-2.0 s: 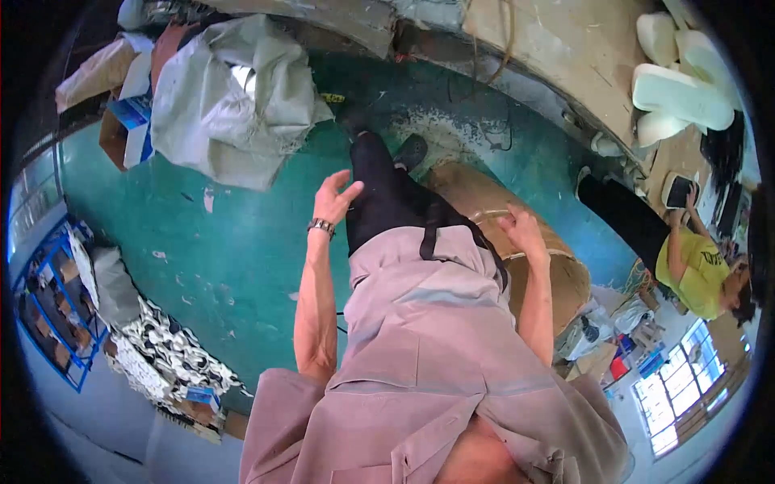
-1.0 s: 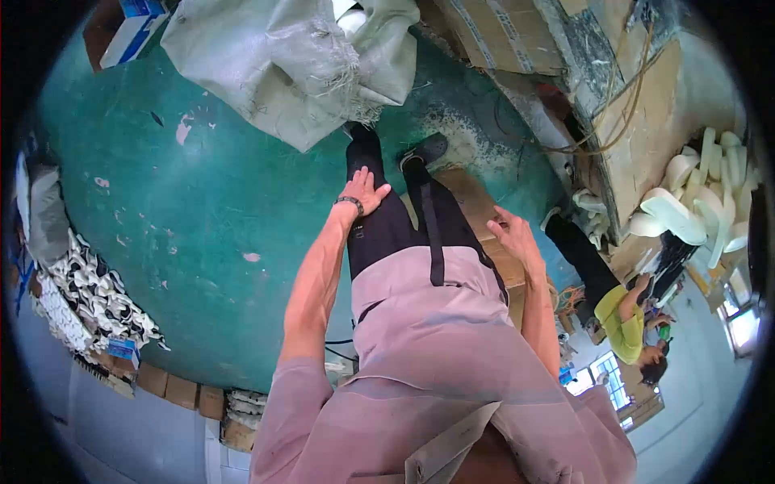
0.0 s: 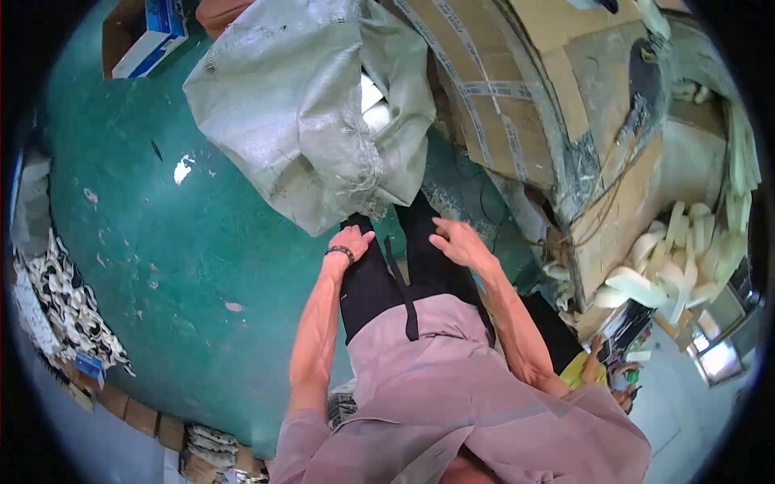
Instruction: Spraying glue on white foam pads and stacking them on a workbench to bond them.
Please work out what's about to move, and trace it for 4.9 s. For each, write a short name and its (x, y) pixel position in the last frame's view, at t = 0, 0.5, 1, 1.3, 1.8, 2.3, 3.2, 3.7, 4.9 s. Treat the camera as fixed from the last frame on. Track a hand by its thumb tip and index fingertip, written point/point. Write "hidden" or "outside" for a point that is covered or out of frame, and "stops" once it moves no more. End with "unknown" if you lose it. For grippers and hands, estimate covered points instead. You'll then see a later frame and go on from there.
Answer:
large woven sack: (312, 111) (309, 124) (301, 158) (306, 150) (301, 160) (306, 130) (301, 94) stops
stack of white foam pads: (373, 104) (373, 104) (373, 104) (373, 104) (373, 104) (373, 104) (352, 131) (379, 133) (633, 263)
white foam pad: hidden hidden hidden hidden hidden hidden (371, 177) (444, 190) (612, 293)
left hand: (371, 232)/(357, 226) (359, 146)/(359, 140) (244, 169)/(241, 155) (326, 167)/(323, 161) (316, 225)/(308, 222) (309, 114)/(295, 90) (326, 104)/(310, 94) (198, 143)/(230, 122) (642, 175)/(631, 159)
right hand: (431, 238)/(433, 221) (317, 224)/(310, 215) (385, 159)/(379, 143) (364, 157)/(359, 149) (395, 205)/(400, 203) (401, 152)/(406, 156) (382, 150)/(371, 152) (397, 216)/(405, 189) (603, 315)/(609, 307)

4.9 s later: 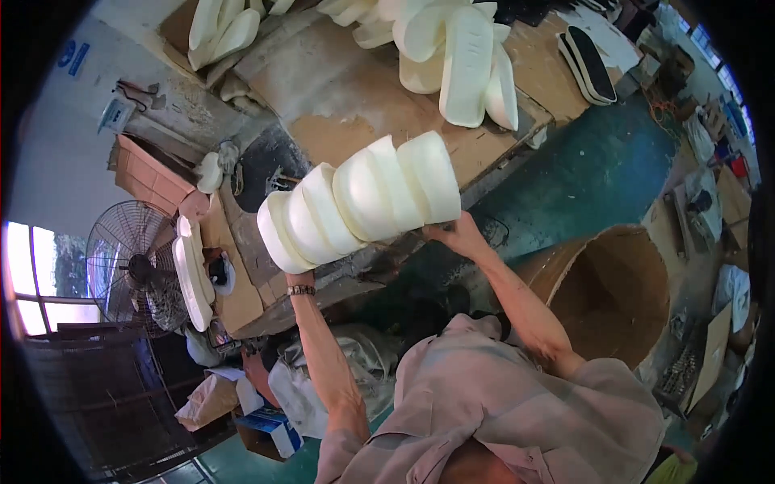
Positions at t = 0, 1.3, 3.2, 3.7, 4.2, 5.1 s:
stack of white foam pads: (360, 200) (280, 114) (282, 83) (303, 110) (310, 118) (304, 95)
white foam pad: (432, 178) (381, 178) (346, 140) (351, 124) (355, 126) (346, 135)
left hand: (279, 244)/(286, 233) (279, 145)/(286, 136) (372, 287)/(372, 288) (478, 390)/(483, 391) (459, 390)/(464, 391) (342, 263)/(347, 266)
right hand: (428, 231)/(426, 211) (383, 174)/(386, 140) (355, 135)/(368, 119) (354, 128)/(370, 115) (357, 130)/(374, 113) (423, 164)/(438, 152)

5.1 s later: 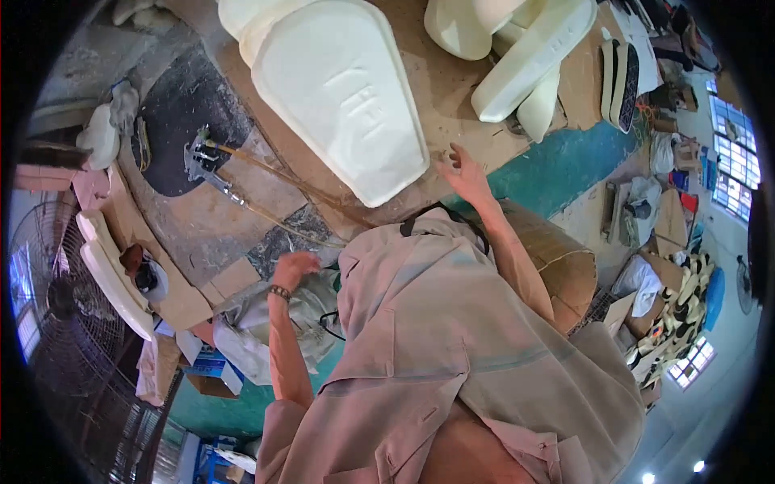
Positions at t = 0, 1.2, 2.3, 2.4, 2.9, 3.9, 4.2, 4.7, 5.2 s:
metal glue spray gun: (201, 161) (202, 172) (602, 314) (601, 318) (585, 365) (582, 395) (581, 395) (586, 383) (571, 377)
white foam pad: (343, 100) (343, 100) (335, 106) (335, 105) (348, 121) (352, 118) (351, 119) (355, 121) (301, 31)
left hand: (314, 259)/(318, 258) (231, 184)/(223, 183) (343, 156)/(303, 154) (343, 154)/(304, 151) (350, 162)/(319, 159) (351, 161)/(320, 158) (350, 161)/(318, 155) (355, 168)/(329, 150) (305, 84)/(263, 75)
right hand: (440, 166)/(457, 145) (461, 207)/(466, 197) (582, 317)/(596, 282) (581, 320)/(596, 285) (564, 360)/(585, 324) (561, 385)/(586, 354) (561, 383)/(586, 355) (565, 375)/(591, 343) (553, 365)/(574, 339)

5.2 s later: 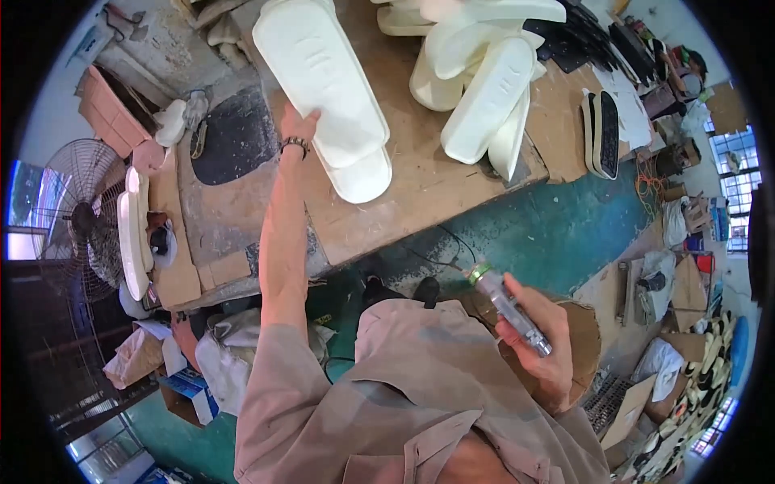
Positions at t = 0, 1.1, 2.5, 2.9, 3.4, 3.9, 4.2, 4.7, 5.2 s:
metal glue spray gun: (509, 310) (496, 282) (462, 256) (479, 274) (466, 265) (448, 235) (451, 243) (489, 240) (511, 266)
white foam pad: (321, 79) (325, 87) (323, 104) (320, 36) outside stops
white foam pad: (351, 163) (351, 163) (351, 163) (351, 163) (351, 163) (340, 121) (339, 122) (341, 121) (333, 123)
left hand: (317, 112)/(293, 103) (317, 111)/(294, 106) (326, 136)/(306, 123) (328, 32)/(329, 29) (366, 34)/(331, 6) (336, 139)/(312, 136) (336, 142)/(312, 136) (336, 140)/(311, 135) (332, 146)/(314, 140)
right hand: (500, 329)/(511, 276) (492, 306)/(496, 249) (456, 277)/(467, 242) (466, 286)/(481, 256) (454, 283)/(473, 246) (443, 254)/(447, 190) (450, 260)/(456, 194) (478, 261)/(496, 203) (497, 291)/(517, 231)

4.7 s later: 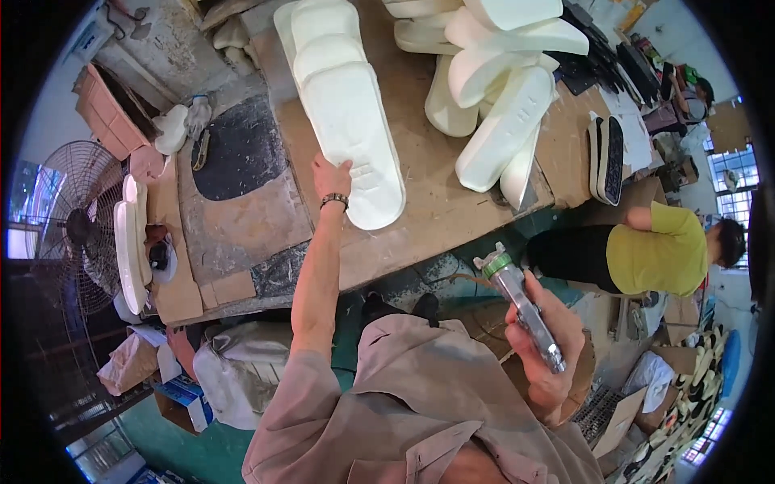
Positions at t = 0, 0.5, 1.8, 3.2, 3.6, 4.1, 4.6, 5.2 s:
metal glue spray gun: (521, 307) (536, 327) (510, 325) (431, 251) (443, 251) (481, 210) (483, 201) (506, 224)
white foam pad: (356, 145) (346, 145) (335, 95) hidden hidden hidden hidden hidden
white foam pad: hidden hidden hidden (372, 92) (372, 92) (347, 111) stops
left hand: (348, 163)/(322, 156) (344, 168)/(324, 160) (333, 123)/(313, 111) unknown
right hand: (509, 326)/(530, 272) (521, 348)/(544, 296) (496, 346)/(515, 297) (433, 257)/(437, 257) (444, 260)/(446, 253) (469, 230)/(479, 177) (470, 226)/(481, 165) (485, 250)/(498, 189)

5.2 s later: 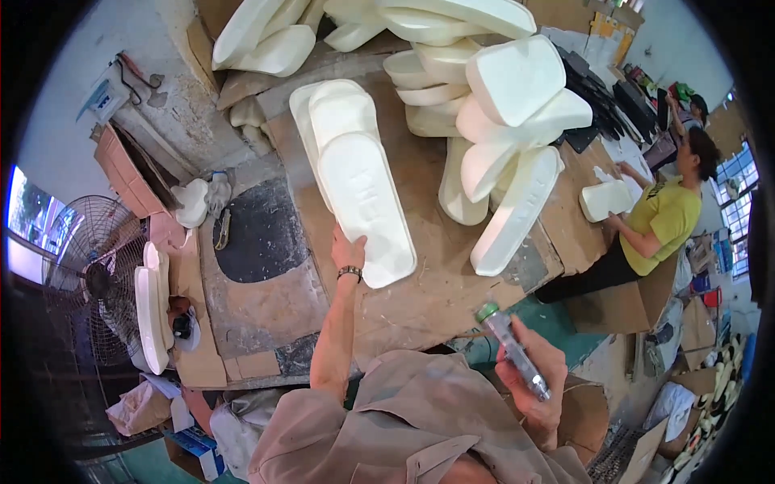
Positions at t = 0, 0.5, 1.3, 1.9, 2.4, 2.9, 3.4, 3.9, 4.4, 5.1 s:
metal glue spray gun: (513, 351) (516, 369) (509, 372) (511, 344) (523, 350) (512, 348) (516, 352) (513, 336) (502, 326) (492, 308)
white foam pad: (367, 209) (367, 210) (373, 210) (374, 205) (358, 175) (334, 136) (338, 136) (341, 153) (357, 118) outside
left hand: (364, 239)/(340, 223) (362, 238)/(343, 226) (364, 239)/(352, 223) (369, 233)/(363, 221) (359, 210)/(345, 193) (342, 168)/(317, 152) (343, 170)/(317, 152) (349, 188)/(329, 171) (331, 129)/(326, 116) unknown
right hand: (495, 372)/(508, 322) (499, 386)/(519, 337) (492, 391)/(508, 341) (495, 369)/(511, 317) (510, 365)/(526, 319) (508, 374)/(514, 325) (510, 375)/(517, 326) (505, 353)/(514, 311) (495, 341)/(501, 313) (486, 327)/(493, 300)

